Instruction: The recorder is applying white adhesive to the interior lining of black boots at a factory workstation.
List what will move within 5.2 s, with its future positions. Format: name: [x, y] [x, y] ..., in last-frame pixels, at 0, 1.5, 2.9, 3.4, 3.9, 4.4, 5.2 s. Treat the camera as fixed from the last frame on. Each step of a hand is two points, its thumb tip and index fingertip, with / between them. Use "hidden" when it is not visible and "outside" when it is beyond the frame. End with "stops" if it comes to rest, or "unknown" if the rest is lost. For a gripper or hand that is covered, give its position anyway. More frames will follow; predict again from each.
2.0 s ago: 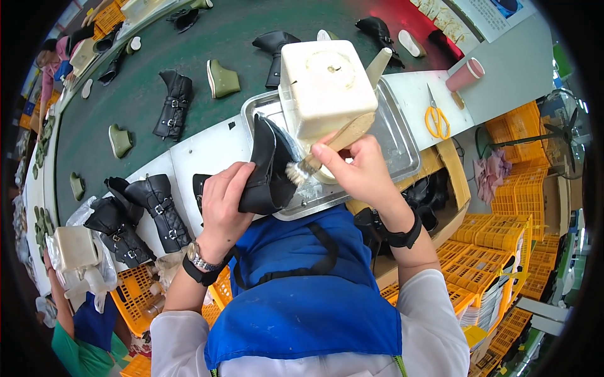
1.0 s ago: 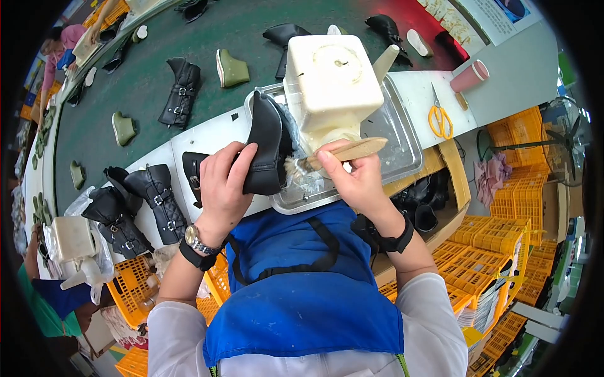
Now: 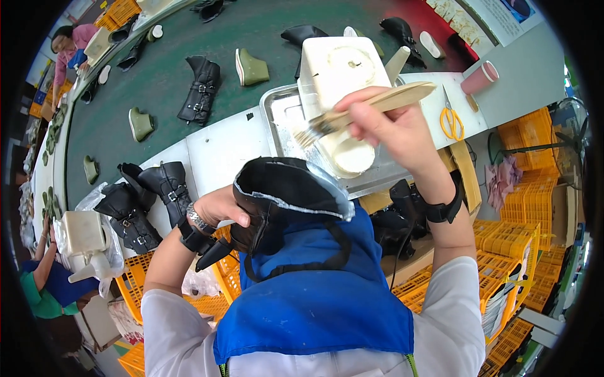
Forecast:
wooden-handled glue brush: [366, 110] [329, 154] [370, 177] [339, 183] [377, 144] [400, 124] [339, 152]
black buckled boot upper: [276, 205] [294, 217] [245, 148] [265, 147] [265, 154] [257, 170] [218, 139]
left hand: [244, 225]/[279, 198] [280, 248]/[307, 208] [240, 169]/[221, 162] [254, 164]/[254, 163] [263, 174]/[263, 159] [259, 211]/[251, 170] [202, 158]/[243, 139]
right hand: [357, 98]/[342, 102] [316, 171]/[314, 167] [365, 172]/[355, 172] [320, 185]/[319, 181] [357, 138]/[357, 132] [400, 114]/[385, 114] [329, 161]/[326, 151]

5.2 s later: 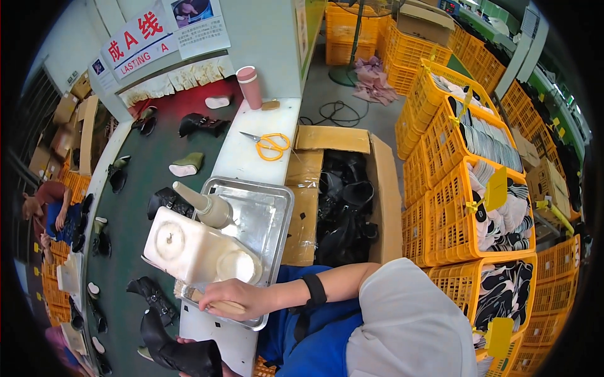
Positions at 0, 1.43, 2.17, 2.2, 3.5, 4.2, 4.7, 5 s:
wooden-handled glue brush: [211, 302] [198, 306] [229, 297] [230, 297] hidden [196, 334] [195, 318] [196, 321]
black buckled boot upper: [179, 349] outside outside outside hidden hidden hidden hidden
black buckled boot upper: outside outside outside outside [184, 366] [175, 351] [183, 342] [182, 344]
left hand: [185, 364]/[188, 335] outside/[192, 362] [143, 371]/outside [149, 372]/outside [210, 368]/[180, 371] [208, 344]/[157, 356] [217, 345]/[174, 342] [222, 342]/[170, 338]
right hand: [213, 312]/[206, 310] [196, 312]/[188, 309] [224, 302]/[219, 303] [226, 302]/[221, 302] [201, 334]/[203, 326] [190, 341]/[179, 334] [188, 323]/[198, 320] [188, 325]/[195, 322]

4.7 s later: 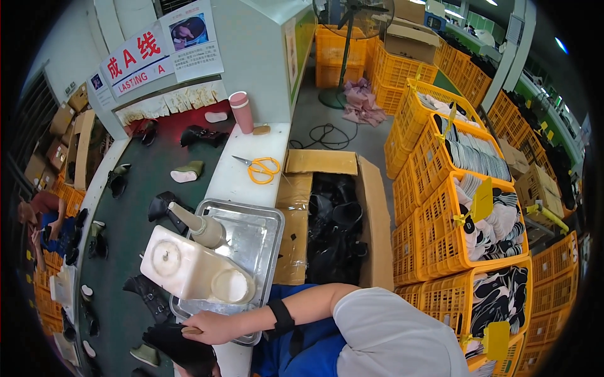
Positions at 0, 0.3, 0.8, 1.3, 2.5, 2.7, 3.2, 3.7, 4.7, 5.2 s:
wooden-handled glue brush: [192, 331] [192, 334] [235, 272] [237, 261] [232, 273] [234, 269] [208, 296] [217, 302] [192, 301] [200, 302]
black buckled boot upper: [181, 349] [181, 350] [180, 368] [189, 357] [209, 353] [204, 357] [205, 357] [199, 366] [195, 360] [185, 354]
left hand: [213, 357]/[170, 353] [218, 354]/[166, 349] outside/[204, 355] [222, 375]/[211, 362] outside/[231, 368] outside/[229, 360] outside/[244, 341] outside/[237, 346] [254, 363]/[207, 339] [238, 351]/[193, 341]
right hand: [184, 335]/[194, 333] [184, 337]/[192, 335] [213, 263]/[234, 274] [233, 272]/[238, 269] [231, 282]/[244, 277] [232, 277]/[241, 273] [204, 304]/[198, 301] [216, 312]/[212, 310] [189, 307]/[190, 305] [195, 309]/[202, 306]

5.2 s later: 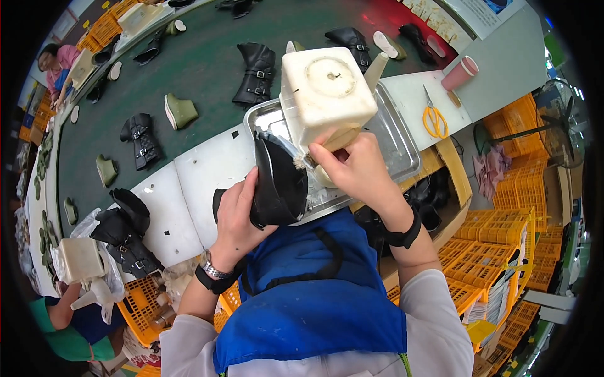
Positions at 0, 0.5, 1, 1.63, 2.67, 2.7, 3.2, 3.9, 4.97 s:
wooden-handled glue brush: [327, 148] [328, 161] [329, 162] [330, 168] [370, 134] [372, 131] [329, 155] [323, 179] [371, 157]
black buckled boot upper: [274, 187] [263, 181] [263, 181] [245, 167] [236, 183] [235, 185] [261, 229] [275, 229] [261, 220]
left hand: [273, 217]/[255, 168] [270, 209]/[246, 157] [270, 210]/[244, 159] [245, 186]/[227, 159] [239, 216]/[230, 158] [230, 218]/[233, 160] [215, 237]/[278, 219] [236, 237]/[286, 233] [224, 228]/[277, 216]
right hand: [316, 149]/[320, 153] [312, 164]/[312, 164] [313, 158]/[315, 155] [315, 170]/[313, 170] [356, 133]/[351, 127] [362, 128]/[357, 123] [315, 157]/[303, 149] [307, 189]/[305, 182] [360, 161]/[355, 160]

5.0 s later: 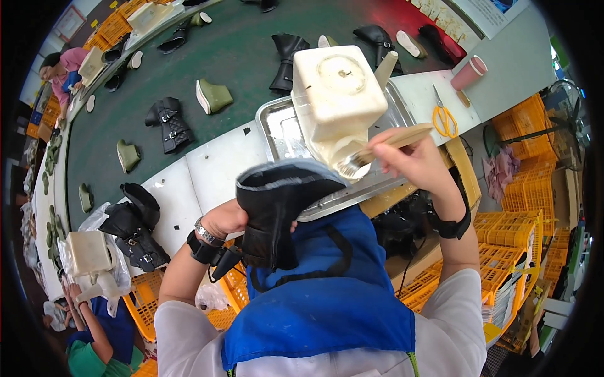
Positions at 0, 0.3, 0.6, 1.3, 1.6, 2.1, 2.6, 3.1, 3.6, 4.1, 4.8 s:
wooden-handled glue brush: [387, 147] [395, 150] [386, 156] [390, 157] [389, 166] [379, 169] [377, 171] [380, 164] [387, 158] [398, 157] [393, 153]
black buckled boot upper: [278, 207] [231, 168] [225, 171] [74, 163] [103, 184] [101, 179] [106, 166] stops
black buckled boot upper: [132, 236] [132, 236] [132, 236] [132, 236] [132, 236] [132, 236] [132, 236] [132, 236] [131, 215] [248, 158] [273, 195]
left hand: [241, 214]/[293, 206] [195, 161]/[248, 147] [183, 174]/[226, 153] [65, 167]/[63, 159] [92, 180]/[87, 176] [91, 178]/[83, 176] [85, 188]/[76, 178] [155, 230]/[118, 234] [152, 223]/[112, 222] [266, 183]/[257, 154] [259, 225]/[264, 197]
right hand: [377, 151]/[371, 150] [390, 145]/[384, 147] [383, 152]/[377, 154] [386, 152]/[381, 151] [379, 164]/[376, 163] [371, 166]/[370, 166] [368, 170]/[364, 169] [373, 163]/[369, 159] [377, 155]/[373, 154] [390, 154]/[387, 153] [386, 152]/[385, 152]

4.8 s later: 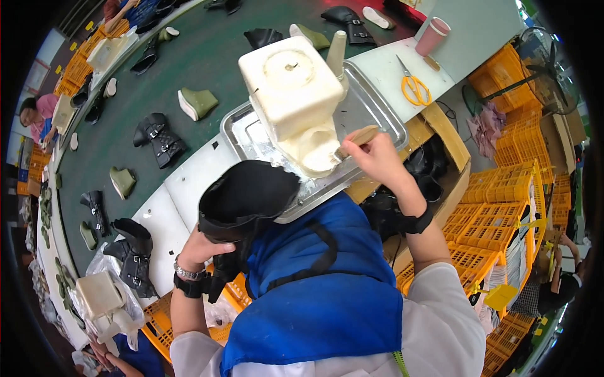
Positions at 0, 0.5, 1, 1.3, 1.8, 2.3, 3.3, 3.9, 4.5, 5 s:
wooden-handled glue brush: [355, 143] [338, 147] [331, 158] [322, 147] [307, 133] [306, 145] [303, 139] [296, 171] [284, 168] [279, 199]
black buckled boot upper: [241, 212] [272, 222] [263, 220] [272, 209] [267, 203] [247, 192] [256, 223] [233, 195] [228, 196] [216, 191]
left hand: [230, 246]/[234, 215] [254, 253]/[267, 223] [249, 258]/[252, 215] [264, 251]/[249, 199] [259, 239]/[241, 196] [237, 222]/[228, 191] [247, 257]/[236, 210] [231, 223]/[213, 188] [222, 227]/[208, 199] [208, 219]/[202, 206]
right hand: [346, 144]/[347, 143] [324, 144]/[317, 144] [309, 165]/[311, 162] [305, 153]/[308, 152] [292, 140]/[292, 138] [293, 149]/[294, 146] [285, 143]/[281, 143] [283, 172]/[282, 173] [269, 167]/[271, 164] [262, 215]/[263, 213]

